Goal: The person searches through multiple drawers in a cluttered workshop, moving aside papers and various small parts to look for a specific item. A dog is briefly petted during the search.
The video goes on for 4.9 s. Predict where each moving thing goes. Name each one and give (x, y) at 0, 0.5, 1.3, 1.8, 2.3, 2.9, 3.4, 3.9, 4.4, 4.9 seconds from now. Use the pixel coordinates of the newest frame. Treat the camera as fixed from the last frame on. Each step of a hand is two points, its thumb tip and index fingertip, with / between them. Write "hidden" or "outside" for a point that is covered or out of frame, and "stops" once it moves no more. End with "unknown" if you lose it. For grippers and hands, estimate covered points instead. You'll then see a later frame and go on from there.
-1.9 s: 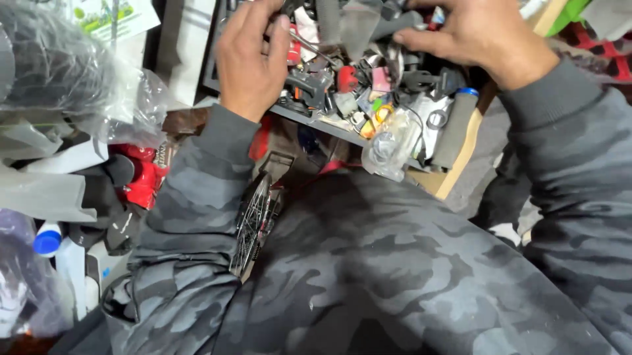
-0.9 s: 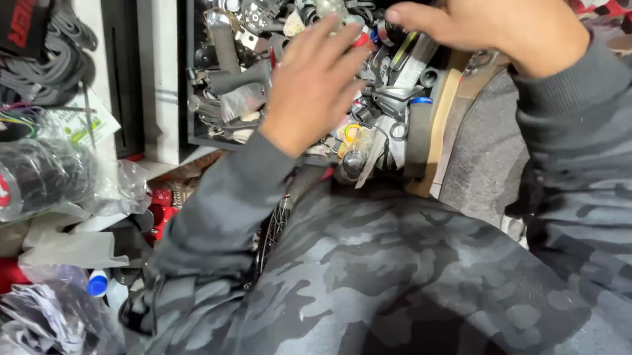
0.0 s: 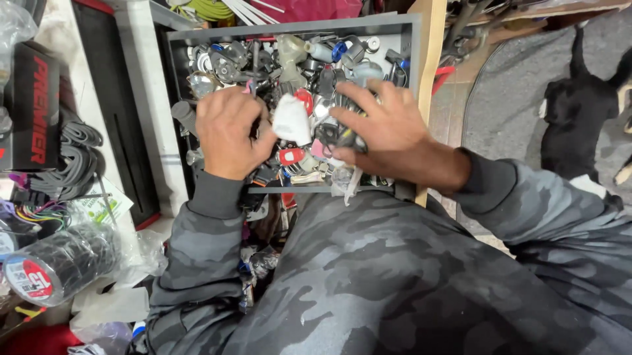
small green and white box: hidden hidden hidden (393, 156) (393, 156) (377, 141) (359, 130) (345, 85) (359, 106) (366, 152)
grey foam grip with blue end: (383, 147) (373, 140) (367, 133) (328, 123) (321, 132) (312, 144) (312, 144) hidden hidden hidden
long white label strip: (291, 120) (275, 119) (243, 116) (243, 116) (243, 116) (243, 116) (243, 116) (243, 116) (236, 130) (217, 134)
syringe in clear wrapper: hidden hidden hidden hidden hidden hidden hidden (317, 122) (293, 128) (251, 122)
crumpled white paper: hidden (451, 129) (451, 129) (451, 129) (391, 133) (364, 101) (344, 97) (325, 81) (310, 70) (306, 68)
left hand: (267, 122)/(258, 116) (371, 100)/(371, 73) (312, 121)/(315, 95) (309, 89)/(312, 71) (364, 145)/(361, 128) (320, 106)/(321, 83) (304, 92)/(312, 89) (346, 139)/(343, 124) (319, 147)/(308, 139) (291, 141)/(290, 131)
right hand: (339, 156)/(332, 111) (313, 199)/(302, 174) (369, 192)/(351, 157) (307, 207)/(300, 149) (311, 206)/(299, 179) (369, 186)/(358, 158) (368, 138)/(345, 117) (336, 81)/(325, 71) (344, 95)/(339, 93) (368, 163)/(360, 150)

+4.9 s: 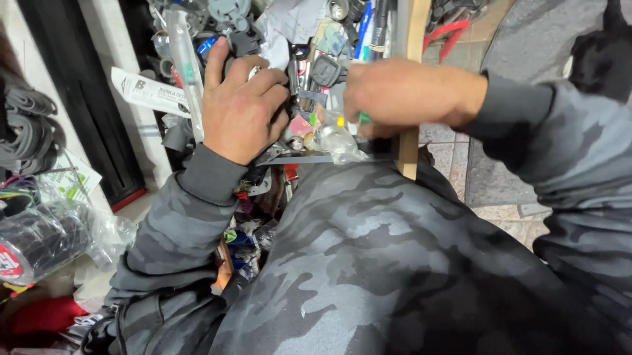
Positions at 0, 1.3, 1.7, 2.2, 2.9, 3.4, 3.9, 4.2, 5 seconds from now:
small green and white box: (363, 118) (391, 115) stops
grey foam grip with blue end: hidden hidden (314, 77) (340, 100) (340, 100) (340, 100) hidden hidden hidden
long white label strip: (150, 94) (150, 94) (150, 94) (254, 62) (310, 96) (339, 114) stops
syringe in clear wrapper: (186, 71) (186, 71) (274, 85) (306, 70) hidden hidden hidden hidden hidden
crumpled white paper: (291, 20) (288, 34) (343, 20) (373, 18) hidden hidden hidden hidden (313, 33)
dark grey lever handle: hidden hidden (198, 116) (198, 116) (198, 116) (198, 116) (198, 116) (198, 116) (246, 112)
left hand: (279, 107)/(277, 96) (315, 121)/(312, 110) (372, 144)/(379, 120) (306, 105)/(268, 63) (373, 60)/(363, 26) (283, 138)/(256, 112) (350, 117)/(349, 86) (301, 121)/(289, 99) (230, 117)/(221, 108)
right hand: (365, 130)/(357, 116) (307, 57)/(263, 16) (376, 56)/(356, 46) (394, 67)/(384, 54) (314, 31)/outside (269, 67)/(235, 33) (300, 39)/(298, 23) (297, 75)/(267, 50) (312, 132)/(314, 111)

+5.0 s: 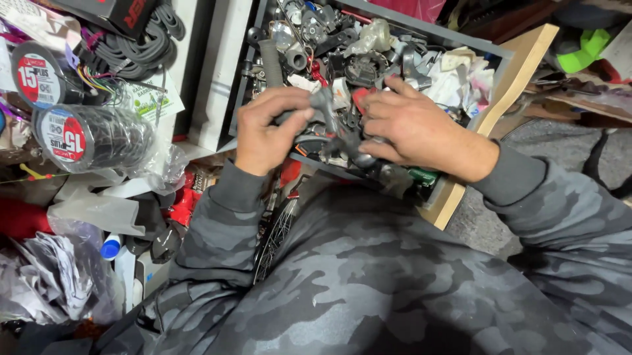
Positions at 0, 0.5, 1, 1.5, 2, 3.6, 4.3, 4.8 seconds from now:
left hand: (307, 109)/(304, 98) (299, 70)/(284, 45) (306, 103)/(287, 61) (302, 108)/(303, 91) (256, 119)/(253, 96) (354, 94)/(344, 68) (310, 80)/(308, 62) (337, 96)/(335, 66)
right hand: (365, 150)/(374, 134) (372, 132)/(367, 88) (307, 58)/(292, 31) (324, 81)/(295, 34) (276, 83)/(259, 61) (314, 44)/outside unknown

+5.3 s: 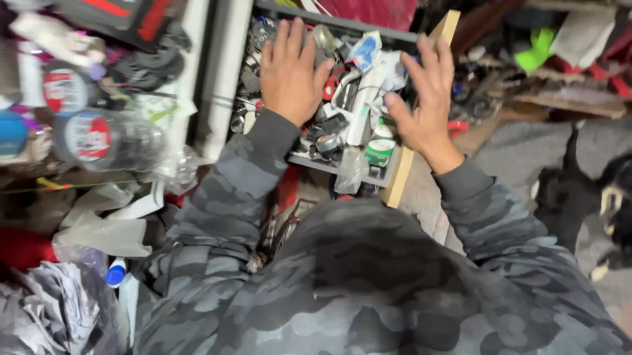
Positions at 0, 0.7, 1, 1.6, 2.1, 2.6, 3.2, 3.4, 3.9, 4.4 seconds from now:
grey drawer with wooden front, holding parts, pens and papers: (326, 99) (250, 85) (230, 86) (227, 108) stops
grey drawer with wooden front, holding metal parts and cords: hidden hidden hidden (275, 70) (270, 80) (292, 81) (309, 103) (311, 110) (321, 103) (328, 103)
left hand: (331, 63)/(313, 28) (302, 181)/(299, 166) (273, 140)/(254, 117) (297, 112)/(276, 86) (301, 86)/(268, 82) (290, 88)/(281, 87) (249, 111)/(245, 107) (243, 108)/(241, 104) (258, 116)/(252, 113) (260, 110)/(255, 104)
right hand: (386, 95)/(404, 55) (273, 43)/(280, 2) (260, 15)/outside (416, 146)/(411, 147) (511, 226)/(506, 222) (532, 215)/(526, 214) (348, 152)/(347, 137) (349, 159)/(354, 142) (354, 151)/(358, 135) (362, 152)/(370, 139)

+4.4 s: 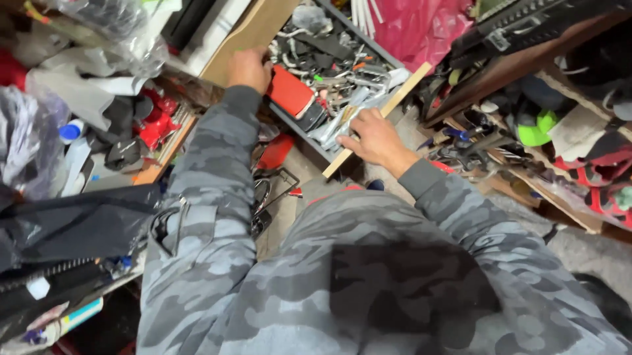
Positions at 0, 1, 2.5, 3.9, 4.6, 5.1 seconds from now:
grey drawer with wooden front, holding metal parts and cords: (331, 84) (319, 98) stops
stack of phones with red case: (294, 96) (298, 102) (311, 116) (226, 112) (245, 128) (223, 144)
left hand: (270, 61)/(269, 53) (271, 96)/(281, 85) (303, 169)/(278, 139) (186, 179)/(178, 151) (212, 178)/(209, 152) (193, 191)/(199, 169)
right hand: (339, 142)/(352, 134) (308, 107)/(320, 101) (300, 135)/(290, 121) (181, 109)/(182, 90) (200, 144)/(202, 117) (208, 151)/(202, 132)

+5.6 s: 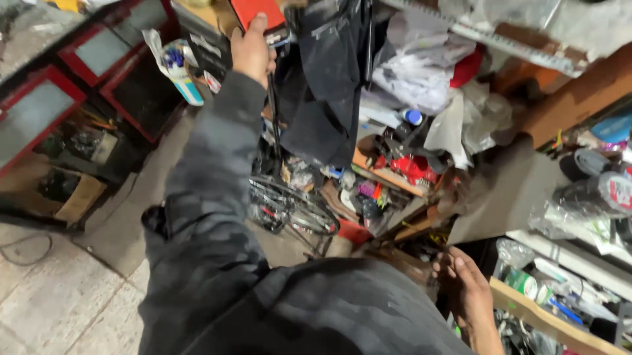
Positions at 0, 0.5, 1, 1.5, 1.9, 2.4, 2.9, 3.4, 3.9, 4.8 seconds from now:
grey drawer with wooden front, holding parts, pens and papers: (558, 301) (558, 301) (558, 301) (558, 301) (558, 301) (558, 301) (558, 301) (558, 301) (542, 268) (548, 261)
stack of phones with red case: (259, 15) outside outside hidden hidden hidden hidden hidden hidden hidden
left hand: (260, 14)/(263, 24) outside outside (297, 129)/(297, 123) (438, 268)/(440, 265) (491, 311)/(504, 297) (492, 303)/(507, 287) (482, 299)/(499, 296) (531, 308)/(552, 302) (532, 267)/(553, 257)
right hand: (460, 261)/(448, 251) (470, 270)/(462, 260) unknown

